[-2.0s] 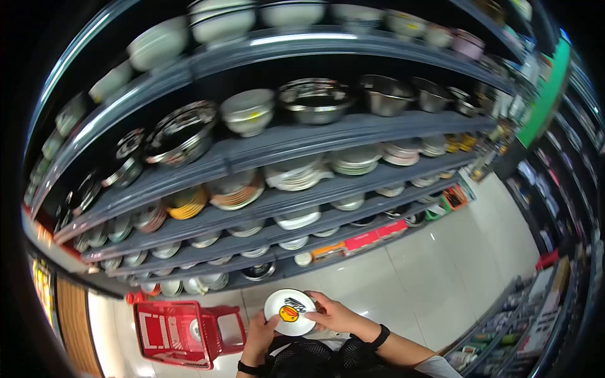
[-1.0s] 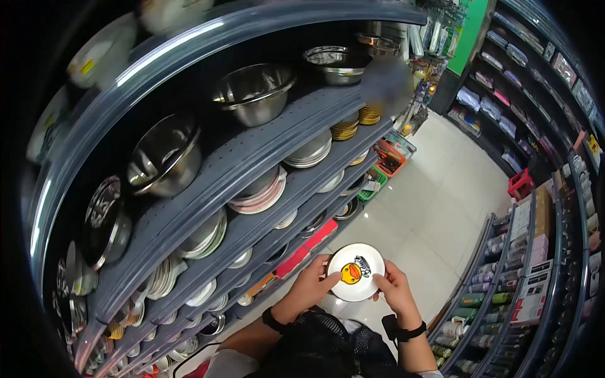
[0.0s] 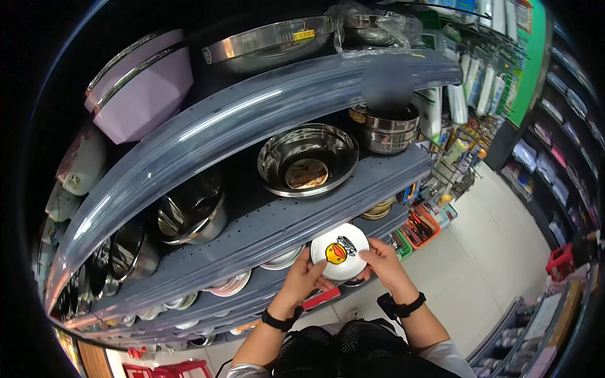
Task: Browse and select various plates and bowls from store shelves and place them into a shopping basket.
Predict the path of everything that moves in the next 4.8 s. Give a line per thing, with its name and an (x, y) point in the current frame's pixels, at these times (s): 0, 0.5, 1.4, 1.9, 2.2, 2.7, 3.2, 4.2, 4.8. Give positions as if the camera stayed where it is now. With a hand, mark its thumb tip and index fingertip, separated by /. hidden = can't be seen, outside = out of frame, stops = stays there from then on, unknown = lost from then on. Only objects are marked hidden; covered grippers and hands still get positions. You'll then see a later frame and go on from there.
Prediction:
white plate with yellow duck print: (339, 251) (338, 231) hidden hidden hidden hidden hidden hidden hidden
white plate with yellow duck print: hidden hidden hidden hidden hidden hidden hidden (141, 376) (160, 376)
left hand: (324, 255)/(323, 249) (319, 224)/(326, 229) (320, 228)/(321, 231) (314, 249)/(312, 245) (254, 339)/(245, 328) outside outside outside outside/(156, 377)
right hand: (360, 247)/(355, 242) (352, 212)/(350, 216) (348, 220)/(348, 224) (350, 229)/(353, 212) (322, 272)/(319, 255) outside (172, 375)/(173, 375) (143, 356)/(144, 356) (142, 362)/(145, 362)

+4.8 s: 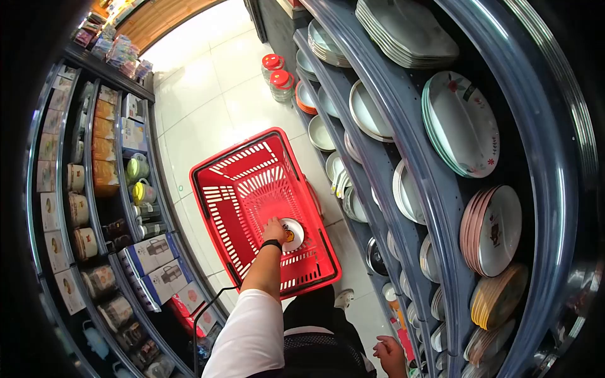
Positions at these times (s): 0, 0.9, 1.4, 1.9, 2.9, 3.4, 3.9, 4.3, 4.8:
white plate with yellow duck print: (290, 234) (294, 242) (289, 241) (322, 313) outside outside outside outside hidden
left hand: (279, 227)/(275, 218) (282, 228)/(278, 223) (277, 231)/(276, 229) (311, 310)/(316, 301) outside outside outside outside outside
right hand: (379, 342)/(378, 337) (380, 342)/(379, 336) (371, 345)/(371, 339) outside/(377, 376) outside outside outside outside outside

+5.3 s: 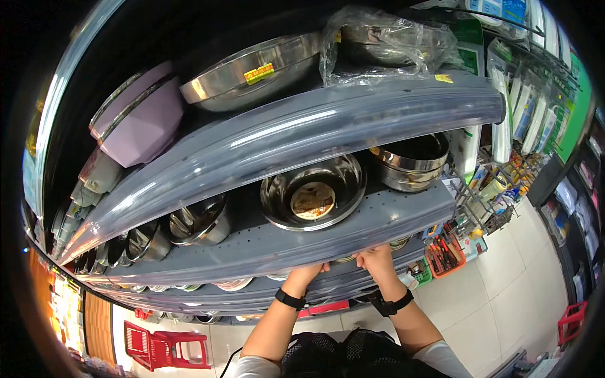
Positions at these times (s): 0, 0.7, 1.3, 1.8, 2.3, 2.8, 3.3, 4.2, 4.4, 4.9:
left hand: (326, 245)/(330, 257) (323, 257)/(330, 259) (256, 322)/(256, 311) (219, 367)/(221, 363) (224, 361)/(227, 357) (226, 357)/(229, 353) (174, 365)/(183, 358) (129, 358)/(133, 350) (115, 346)/(122, 337) (113, 332)/(116, 326)
right hand: (359, 246)/(355, 248) (354, 254)/(359, 243) (342, 249)/(350, 241) (338, 233)/(341, 237) (347, 235)/(351, 235) (336, 257)/(345, 249) (180, 363)/(183, 361) (134, 367)/(142, 376) (120, 355)/(128, 366) (122, 329)/(125, 333)

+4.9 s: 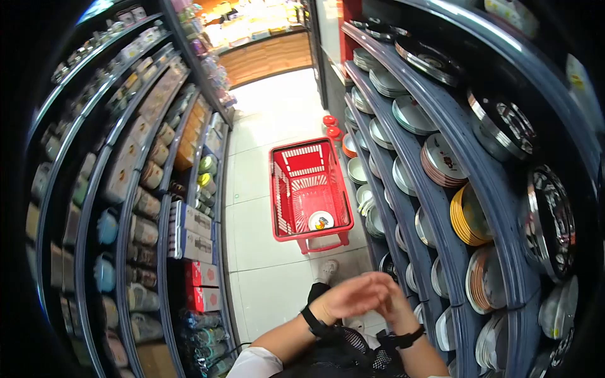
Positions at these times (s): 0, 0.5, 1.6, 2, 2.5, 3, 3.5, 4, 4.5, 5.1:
white plate with yellow duck print: (320, 221) (320, 221) (311, 191) (360, 279) outside outside hidden hidden hidden hidden
left hand: (368, 273)/(387, 276) (314, 211)/(307, 206) (312, 199)/(316, 195) (354, 284)/(363, 277) outside outside unknown
right hand: (381, 275)/(368, 271) (382, 231)/(378, 230) (389, 275)/(388, 272) (380, 375)/(382, 368) outside outside unknown

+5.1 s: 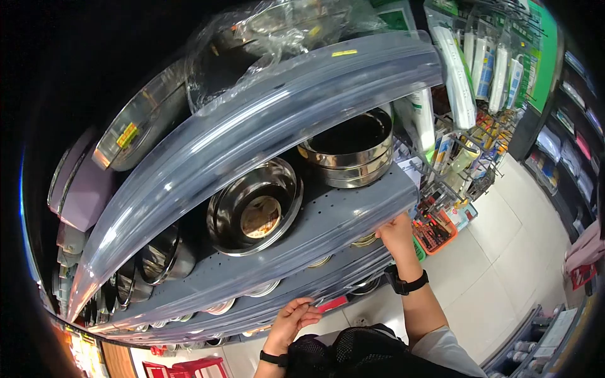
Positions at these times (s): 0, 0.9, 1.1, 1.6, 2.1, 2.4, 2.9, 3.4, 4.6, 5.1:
small stainless steel bowl with sticker: (346, 140) (346, 140) (346, 140) (346, 140) (346, 140) (346, 140) (346, 140) (346, 140) (351, 148) (301, 187)
left hand: (306, 303)/(313, 299) (269, 342)/(276, 337) (250, 362)/(257, 358) outside outside/(231, 375) (240, 370)/(244, 366) (248, 366)/(252, 362) (219, 349)/(224, 340) (203, 246)/(197, 225) (189, 284)/(197, 257)
right hand: (379, 218)/(378, 210) (334, 278)/(332, 271) (281, 310)/(279, 303) (221, 334)/(216, 323) (202, 286)/(189, 269) (201, 287)/(191, 265) (225, 265)/(225, 256) (207, 255)/(212, 248) (370, 162)/(373, 149) (340, 240)/(350, 228)

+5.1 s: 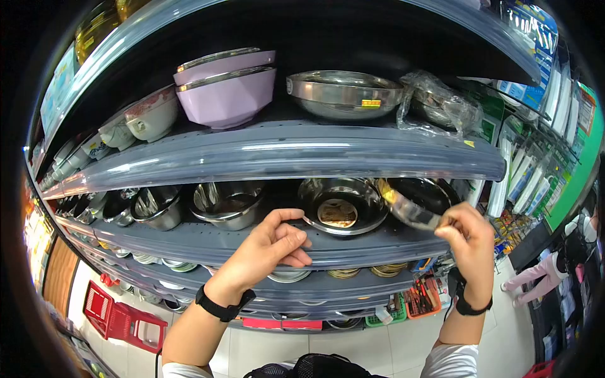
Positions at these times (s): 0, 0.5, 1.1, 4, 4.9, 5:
small stainless steel bowl with sticker: (418, 202) (284, 286) (148, 365) (112, 313) hidden hidden
left hand: (301, 231)/(301, 216) (247, 300)/(264, 278) outside (112, 308)/(114, 309) (147, 337)/(150, 335) (152, 340)/(155, 338)
right hand: (440, 234)/(448, 229) (318, 334)/(310, 324) (169, 374)/(165, 370) (99, 302)/(102, 299) outside outside

